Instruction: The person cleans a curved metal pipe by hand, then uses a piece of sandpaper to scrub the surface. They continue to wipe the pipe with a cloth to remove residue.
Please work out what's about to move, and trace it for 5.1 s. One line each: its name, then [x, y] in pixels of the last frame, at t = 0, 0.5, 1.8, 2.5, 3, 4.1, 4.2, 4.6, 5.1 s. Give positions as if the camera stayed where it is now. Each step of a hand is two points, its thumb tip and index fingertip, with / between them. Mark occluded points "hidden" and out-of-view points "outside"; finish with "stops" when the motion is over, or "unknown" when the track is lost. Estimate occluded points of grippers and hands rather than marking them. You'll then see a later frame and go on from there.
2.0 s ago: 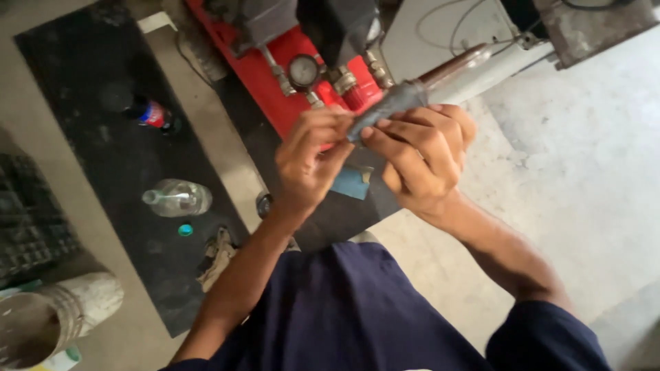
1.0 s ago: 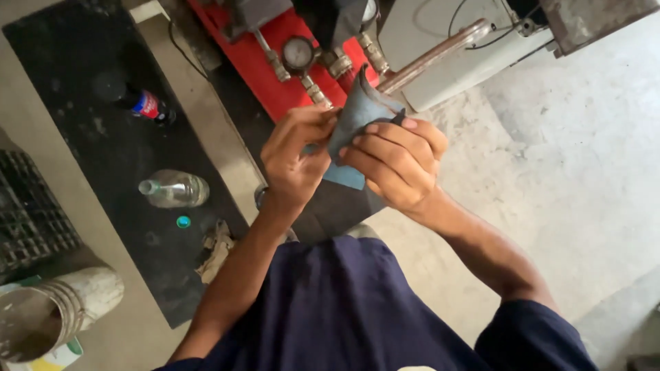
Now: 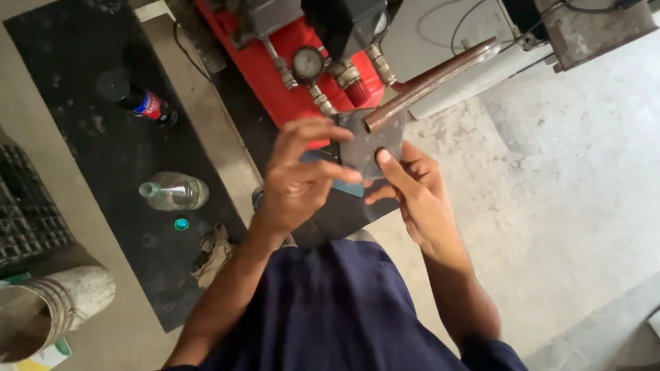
gray sandpaper sheet: [369, 144] [373, 145] [377, 100] [391, 104] [389, 99] [398, 108] [391, 102] [396, 116] [384, 96]
left hand: [351, 161]/[352, 164] [349, 119]/[344, 150] [378, 68]/[353, 95] [390, 79]/[378, 109] [391, 69]/[396, 92] [386, 87]/[379, 114] [386, 72]/[384, 104] [385, 82]/[380, 103] [369, 59]/[377, 50]
right hand: [382, 155]/[370, 149] [410, 143]/[381, 155] [407, 121]/[392, 138] [436, 110]/[433, 147] [432, 111]/[437, 156] [429, 84]/[429, 143] [430, 97]/[430, 150] [437, 92]/[434, 147] [427, 110]/[423, 158]

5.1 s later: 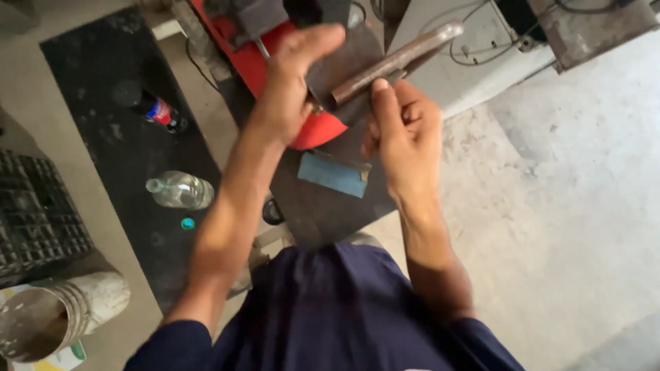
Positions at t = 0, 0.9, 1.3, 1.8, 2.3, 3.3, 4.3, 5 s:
gray sandpaper sheet: [349, 72] [355, 82] [358, 86] [348, 69] [414, 138] [441, 113] [353, 81] [402, 34]
left hand: [337, 42]/[347, 36] [347, 46]/[346, 61] [348, 48]/[344, 71] [339, 43]/[344, 53] [313, 146]/[317, 149] [322, 187]/[333, 168] [274, 140]/[272, 131] [272, 152]/[268, 143]
right hand: [381, 76]/[381, 123] [389, 86]/[384, 115] [392, 93]/[392, 127] [380, 95]/[380, 131] [442, 144]/[429, 171] [430, 125]/[445, 106] [343, 122]/[350, 95] [416, 80]/[387, 52]

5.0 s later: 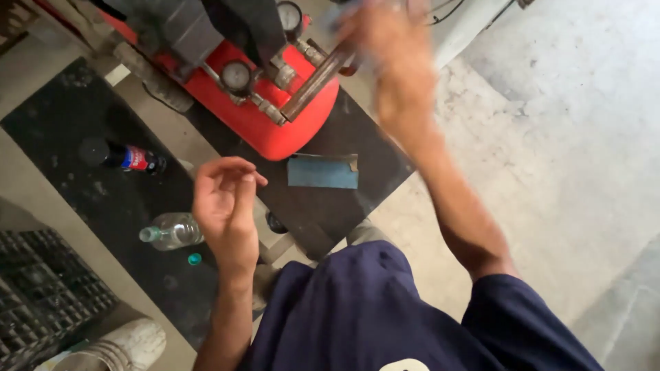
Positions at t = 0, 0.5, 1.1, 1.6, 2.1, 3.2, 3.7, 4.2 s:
gray sandpaper sheet: [345, 23] [400, 42] [397, 31] [374, 9] [384, 3] outside [394, 29] [383, 55]
left hand: [248, 175]/[241, 168] [264, 143]/[254, 131] outside outside/[326, 27] outside/[330, 39] outside/[320, 34] outside/[323, 37] outside/[344, 44]
right hand: [372, 67]/[335, 45] [434, 25]/[385, 27] [402, 25]/[377, 32] [412, 36]/[385, 15] [410, 23]/[386, 13] [401, 49]/[378, 1] [407, 46]/[402, 28] [383, 48]/[386, 46]

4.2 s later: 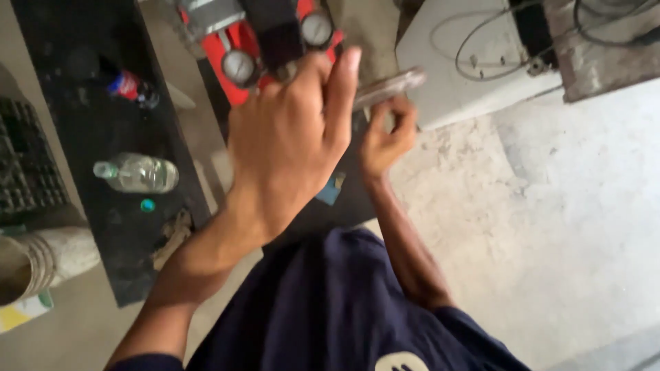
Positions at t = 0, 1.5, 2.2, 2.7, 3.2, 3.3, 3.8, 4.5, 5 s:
gray sandpaper sheet: [386, 111] [371, 116] [371, 84] [363, 101] [373, 105] [374, 102] [378, 112] [390, 102] [435, 76]
left hand: [356, 67]/[327, 107] [348, 78]/[310, 104] [345, 86]/[314, 100] [344, 88]/[319, 101] [343, 86]/[320, 104] [343, 85]/[320, 104] [346, 90]/[325, 104] [345, 66]/[324, 90] [347, 41]/[321, 94]
right hand: [388, 104]/[392, 104] [375, 107]/[381, 117] [372, 100]/[375, 95] [370, 114]/[377, 98] [380, 110]/[393, 93] [376, 109]/[386, 92] [376, 117]/[388, 102] [412, 108]/[376, 87] [484, 42]/[382, 83]

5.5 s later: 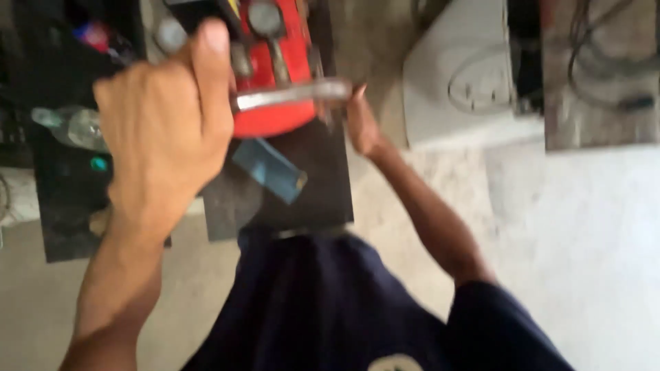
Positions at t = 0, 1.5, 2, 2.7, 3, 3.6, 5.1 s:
gray sandpaper sheet: [351, 101] [363, 87] [341, 111] [280, 148] stops
dirty brown cloth rag: [100, 222] [100, 222] [100, 222] [100, 222] [109, 203] [334, 166] [296, 104]
right hand: [362, 96]/[333, 85] [406, 76]/[329, 88] [353, 125]/[338, 94] [295, 150]/[319, 141] [180, 195]/[196, 187] [340, 160]/[357, 152] [318, 85]/[311, 56]

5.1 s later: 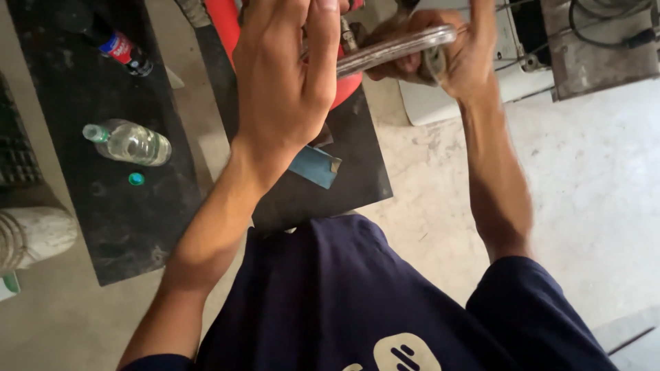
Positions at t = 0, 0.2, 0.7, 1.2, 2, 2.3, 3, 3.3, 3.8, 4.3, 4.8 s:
dirty brown cloth rag: [418, 57] [395, 65] [392, 93] [379, 74] [157, 245] [334, 183] [427, 145] [455, 6] outside [394, 6] [366, 89]
left hand: outside/[336, 17] [310, 2]/[334, 21] [302, 25]/[291, 64] unknown
right hand: [442, 34]/[424, 11] [412, 25]/[382, 30] [515, 81]/[422, 27] [220, 164]/[216, 85] [193, 247]/[189, 235] [396, 139]/[370, 107] [447, 128]/[472, 114] [469, 43]/[482, 13] [237, 38]/[265, 47] outside/[432, 3] [413, 64]/[388, 51]

